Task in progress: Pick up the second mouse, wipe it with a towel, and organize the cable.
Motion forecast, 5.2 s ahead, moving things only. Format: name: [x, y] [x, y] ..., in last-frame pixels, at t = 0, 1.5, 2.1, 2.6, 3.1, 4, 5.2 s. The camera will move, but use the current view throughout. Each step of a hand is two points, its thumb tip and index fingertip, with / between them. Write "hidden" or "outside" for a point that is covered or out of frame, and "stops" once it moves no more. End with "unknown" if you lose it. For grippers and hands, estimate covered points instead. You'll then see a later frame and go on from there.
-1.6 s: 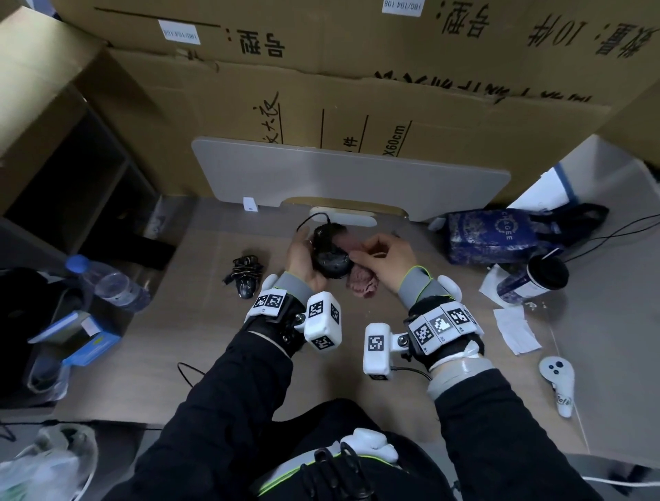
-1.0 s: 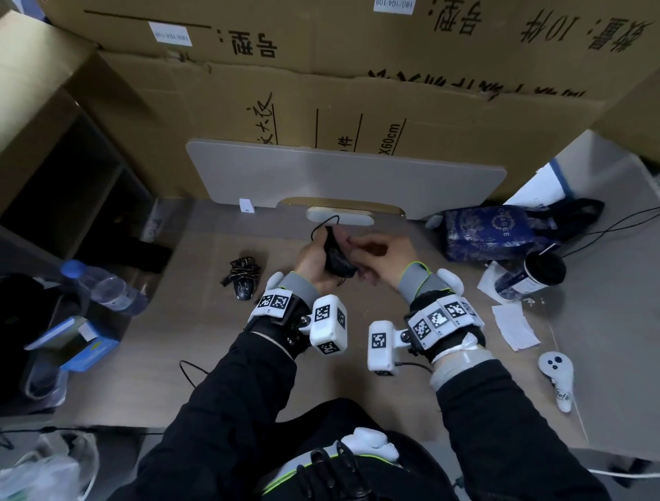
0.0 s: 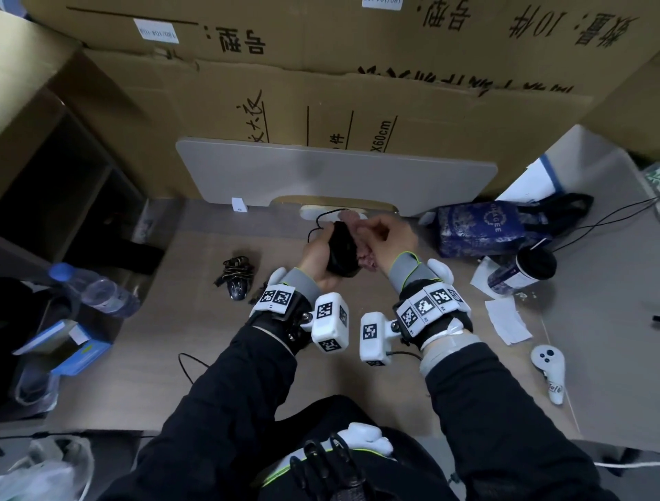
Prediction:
black wired mouse: [342, 250] [347, 293] [340, 279] [335, 264] [336, 268] [335, 271] [335, 273]
small pink towel: [360, 243] [388, 285] [359, 252] [365, 260] [355, 251] [361, 264] [365, 269]
left hand: [330, 225]/[353, 234] [371, 291]/[354, 285] [349, 261]/[358, 272] [348, 239]/[351, 259] [345, 245]/[347, 249] [348, 259]/[347, 257] [350, 260]/[355, 259]
right hand: [357, 229]/[360, 229] [395, 260]/[382, 260] [356, 255]/[357, 227] [361, 239]/[365, 235] [354, 232]/[353, 226] [346, 249]/[353, 239] [350, 260]/[347, 248]

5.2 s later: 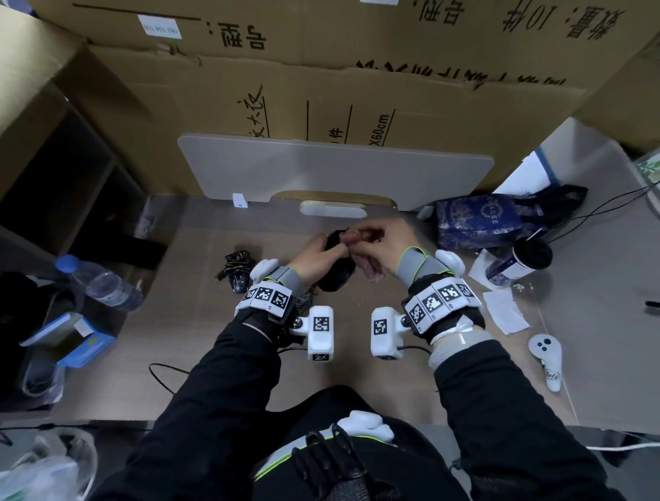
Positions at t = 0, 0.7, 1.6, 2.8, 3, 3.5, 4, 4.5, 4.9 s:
small pink towel: [365, 256] [361, 259] [370, 255] [381, 254] [366, 259] [364, 263] [374, 257] [373, 254] [381, 247]
right hand: [350, 247]/[347, 236] [348, 240]/[351, 234] [363, 224]/[366, 222] [387, 232]/[385, 224] [356, 240]/[359, 225] [355, 243]/[360, 236] [371, 232]/[375, 227] [369, 228]/[376, 226] [385, 224]/[392, 221]

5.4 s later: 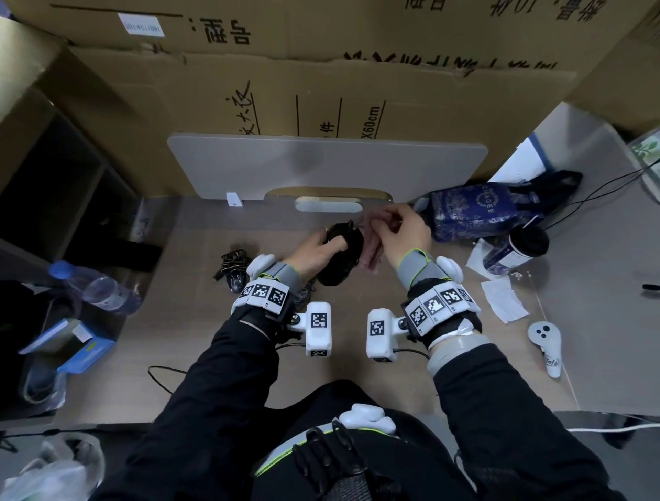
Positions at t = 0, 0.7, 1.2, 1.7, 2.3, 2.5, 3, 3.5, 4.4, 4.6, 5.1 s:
black wired mouse: [339, 255] [337, 261] [340, 278] [348, 303] [300, 271] [314, 276] [324, 293] [303, 277] [338, 289] [338, 289] [340, 283]
small pink towel: [371, 243] [362, 226] [369, 235] [384, 233] [423, 260] [417, 254] [388, 239] [426, 266] [373, 243] [374, 242] [380, 245]
left hand: [350, 241]/[348, 240] [338, 236]/[349, 217] [350, 253]/[360, 229] [353, 260]/[362, 277] [290, 228]/[289, 233] [317, 223]/[329, 232] [367, 241]/[360, 261] [309, 230]/[307, 239] [352, 251]/[355, 260] [351, 247]/[356, 257] [359, 227]/[356, 241]
right hand: [375, 220]/[377, 214] [372, 222]/[364, 216] [376, 219]/[374, 233] [389, 221]/[392, 220] [406, 254]/[409, 254] [401, 245]/[400, 247] [370, 221]/[389, 235] [410, 260]/[413, 262] [376, 212]/[372, 222] [380, 206]/[370, 217] [370, 217]/[374, 230]

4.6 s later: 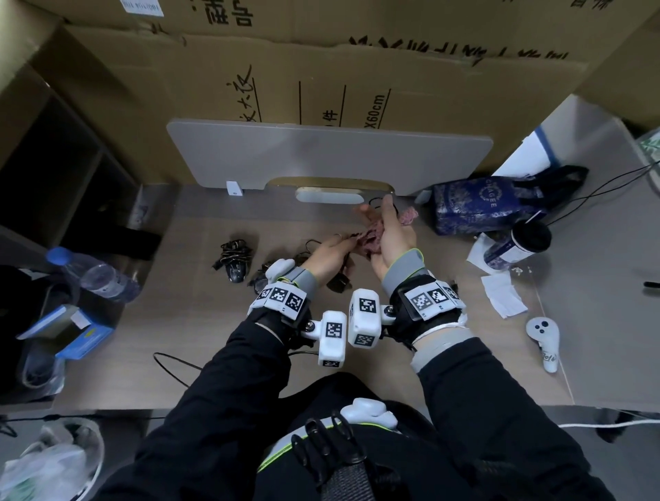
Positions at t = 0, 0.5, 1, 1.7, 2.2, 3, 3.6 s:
black wired mouse: [338, 281] [340, 274] [304, 267] [321, 274] [305, 273] [334, 290] [332, 282]
small pink towel: [375, 233] [382, 236] [410, 253] [378, 244] [396, 245] [385, 245] [386, 246]
left hand: [352, 238]/[357, 248] [360, 218]/[358, 232] [308, 219]/[309, 222] [340, 235]/[349, 230] [334, 216]/[326, 236] [356, 242]/[351, 256] [343, 214]/[345, 234]
right hand: [382, 197]/[372, 208] [372, 208]/[376, 222] [405, 240]/[409, 239] [372, 224]/[386, 232] [396, 217]/[388, 235] [377, 231]/[390, 235] [382, 224]/[384, 234]

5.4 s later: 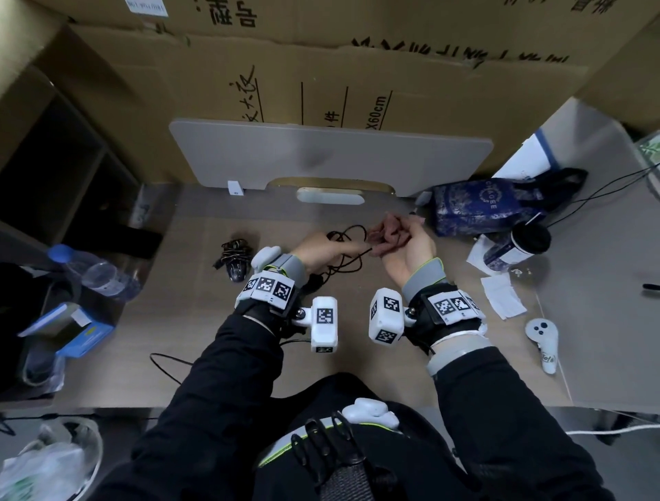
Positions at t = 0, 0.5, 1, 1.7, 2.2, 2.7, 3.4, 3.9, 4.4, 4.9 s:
black wired mouse: [311, 283] [309, 288] [307, 289] [319, 273] [347, 255] [371, 236] [395, 238] [373, 237] [356, 192] [333, 225]
small pink towel: [389, 234] [399, 240] [405, 245] [408, 270] [349, 307] stops
left hand: [365, 245]/[347, 252] [356, 276]/[353, 278] [349, 270]/[345, 275] [348, 232]/[340, 242] [349, 191]/[363, 197] [339, 224]/[345, 237] [342, 216]/[343, 223] [370, 216]/[363, 225] [351, 183]/[359, 193] [346, 218]/[325, 214]
right hand: [399, 222]/[394, 224] [422, 222]/[398, 227] [413, 228]/[409, 226] [417, 250]/[408, 258] [344, 255]/[339, 245] [388, 214]/[387, 212] [417, 214]/[412, 213] [393, 212]/[403, 206] [366, 230]/[361, 236] [362, 234]/[364, 246]

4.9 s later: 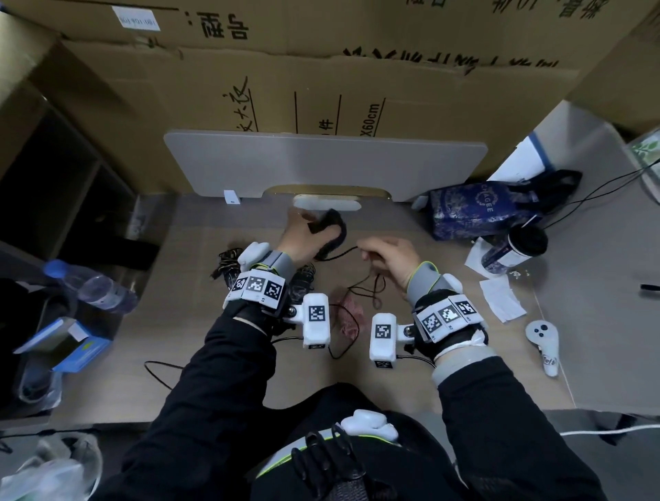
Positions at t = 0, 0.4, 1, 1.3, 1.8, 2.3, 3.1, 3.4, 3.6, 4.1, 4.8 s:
black wired mouse: [329, 233] [345, 243] [354, 260] [359, 240] [323, 239] [353, 253] [348, 259] [348, 238] [343, 222] [353, 259] [331, 229]
left hand: [342, 227]/[321, 223] [344, 229]/[340, 241] [347, 238]/[346, 253] [362, 224]/[364, 233] [337, 230]/[322, 225] [354, 215]/[352, 251] [347, 217]/[340, 243] [342, 193]/[354, 217] [346, 201]/[337, 204] [355, 222]/[353, 237] [333, 204]/[327, 208]
right hand: [358, 242]/[360, 255] [367, 220]/[367, 229] [374, 210]/[372, 217] [381, 238]/[376, 234] [335, 251]/[332, 257] [362, 221]/[365, 234] [358, 219]/[362, 233] [364, 236]/[358, 242] [345, 249]/[336, 254] [366, 220]/[374, 241] [332, 263]/[325, 271]

